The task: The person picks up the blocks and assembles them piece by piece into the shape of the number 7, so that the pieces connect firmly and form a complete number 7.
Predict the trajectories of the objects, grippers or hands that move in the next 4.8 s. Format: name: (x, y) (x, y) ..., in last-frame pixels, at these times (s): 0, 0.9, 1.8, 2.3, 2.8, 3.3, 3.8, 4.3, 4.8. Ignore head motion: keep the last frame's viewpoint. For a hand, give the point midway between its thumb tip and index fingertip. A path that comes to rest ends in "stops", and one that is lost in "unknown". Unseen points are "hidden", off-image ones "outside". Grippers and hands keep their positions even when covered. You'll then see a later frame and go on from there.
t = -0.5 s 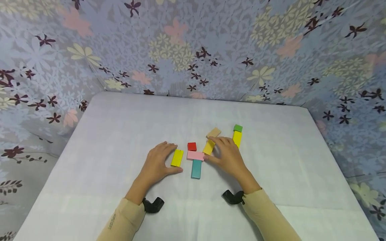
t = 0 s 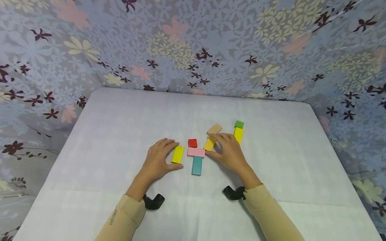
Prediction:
pale yellow block: (209, 144) (218, 147) (235, 161) (236, 170) (234, 173) stops
right hand: (212, 143) (222, 147) (238, 161) (240, 171) (239, 174) (236, 176) (236, 176) (236, 167) (228, 146)

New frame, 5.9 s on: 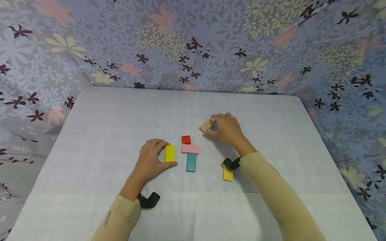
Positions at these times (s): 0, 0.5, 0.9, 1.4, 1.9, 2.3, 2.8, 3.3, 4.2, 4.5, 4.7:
natural wood block: (207, 126) (207, 126) (206, 126) (206, 126) (217, 126) (230, 132) (236, 143) (232, 151) (229, 153) stops
right hand: (212, 126) (212, 130) (211, 131) (210, 127) (221, 128) (234, 134) (239, 145) (236, 153) (233, 154) stops

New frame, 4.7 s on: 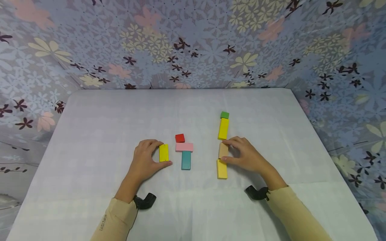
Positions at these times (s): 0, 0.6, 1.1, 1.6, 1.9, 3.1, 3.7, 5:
right hand: (226, 151) (223, 150) (225, 151) (225, 151) (226, 151) (226, 152) (228, 153) (229, 130)

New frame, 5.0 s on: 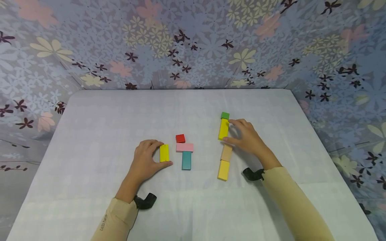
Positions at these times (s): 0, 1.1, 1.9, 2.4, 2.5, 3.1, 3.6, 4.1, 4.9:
right hand: (230, 130) (224, 129) (226, 127) (232, 128) (232, 129) (232, 130) (232, 131) (232, 130) (229, 148)

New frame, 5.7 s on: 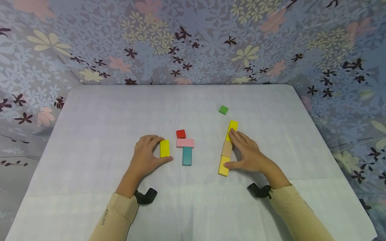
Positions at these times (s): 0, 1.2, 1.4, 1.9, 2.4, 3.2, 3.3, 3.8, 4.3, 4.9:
pink block: (185, 143) (185, 143) (186, 146) (188, 148) (194, 148) (205, 131) (207, 129) (229, 112) (240, 114) (238, 116)
right hand: (231, 148) (197, 145) (193, 148) (191, 150) (197, 150) (208, 132) (210, 129) (232, 112) (242, 113) (241, 115)

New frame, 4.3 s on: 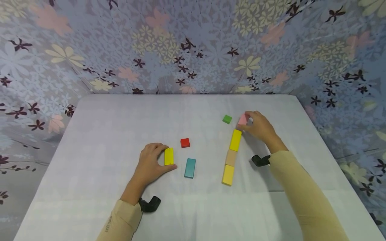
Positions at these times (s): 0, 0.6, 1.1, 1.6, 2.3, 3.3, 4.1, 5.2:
small green block: (227, 119) (227, 119) (227, 119) (227, 119) (227, 119) (227, 119) (232, 113) (242, 115)
right hand: (245, 120) (243, 122) (244, 123) (244, 123) (243, 123) (237, 118) (236, 113) (245, 115)

